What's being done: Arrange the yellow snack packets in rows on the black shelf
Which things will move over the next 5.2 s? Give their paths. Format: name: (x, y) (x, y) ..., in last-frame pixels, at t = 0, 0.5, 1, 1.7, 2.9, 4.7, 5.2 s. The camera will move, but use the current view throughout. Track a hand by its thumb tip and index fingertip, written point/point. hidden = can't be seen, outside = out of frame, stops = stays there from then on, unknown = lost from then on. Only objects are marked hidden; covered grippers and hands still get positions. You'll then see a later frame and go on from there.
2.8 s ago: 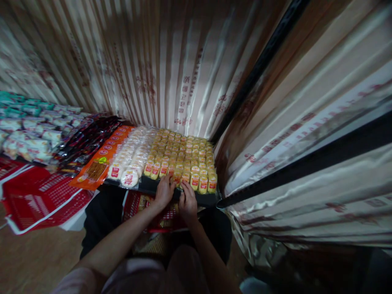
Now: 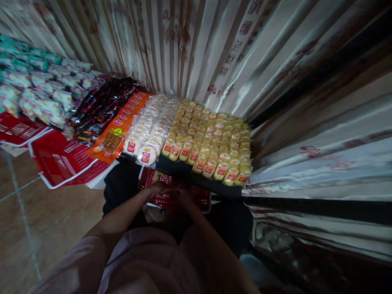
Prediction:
yellow snack packet: hidden (172, 194) (174, 192) (184, 172) (190, 161) stops
left hand: (169, 188)/(168, 189) (169, 194)/(168, 187) (173, 200)/(167, 190) (180, 178)/(180, 171) (187, 167)/(187, 159) unknown
right hand: (174, 192)/(169, 193) (186, 199)/(180, 196) (190, 197)/(184, 194) (191, 184)/(190, 170) (201, 185)/(196, 172) unknown

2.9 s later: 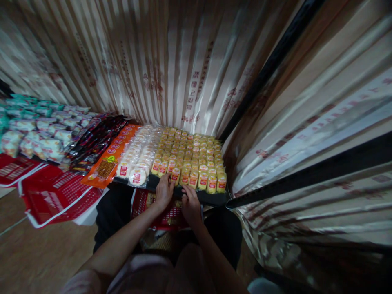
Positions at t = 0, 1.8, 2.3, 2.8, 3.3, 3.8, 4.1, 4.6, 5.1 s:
yellow snack packet: hidden hidden hidden (159, 203) (163, 205) (163, 206) (161, 205) (159, 190) (166, 176)

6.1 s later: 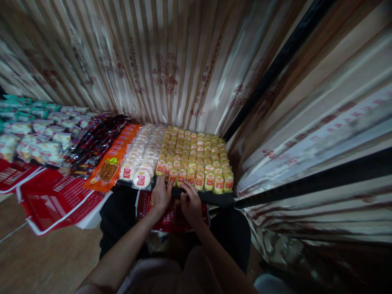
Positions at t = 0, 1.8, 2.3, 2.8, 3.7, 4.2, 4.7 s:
yellow snack packet: hidden hidden hidden hidden (168, 204) (165, 189) (164, 176)

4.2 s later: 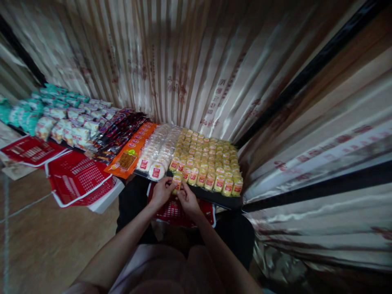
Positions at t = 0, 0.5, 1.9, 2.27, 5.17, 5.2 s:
yellow snack packet: (176, 184) (177, 172) (178, 169) stops
left hand: (175, 183)/(174, 181) (175, 172)/(172, 170) (190, 177)/(189, 165) (190, 177)/(190, 165) unknown
right hand: (177, 191)/(177, 180) (187, 188)/(186, 177) (198, 178)/(203, 168) (197, 177)/(201, 167) (175, 198)/(170, 194) (175, 198)/(170, 194)

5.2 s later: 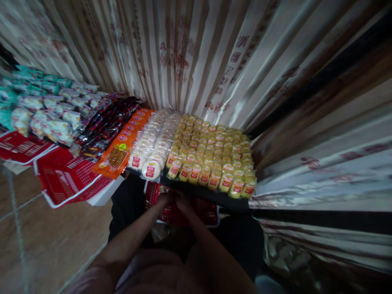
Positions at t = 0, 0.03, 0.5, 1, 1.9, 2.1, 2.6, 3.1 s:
yellow snack packet: hidden hidden (168, 202) (167, 212) (176, 196) (171, 190) (157, 180) (167, 170)
right hand: (175, 195)/(169, 190) (175, 195)/(170, 190) (179, 201)/(173, 196) (176, 211)/(171, 204) (181, 198)/(182, 192) (174, 193)/(176, 188) (173, 185)/(166, 176) (176, 184)/(170, 176)

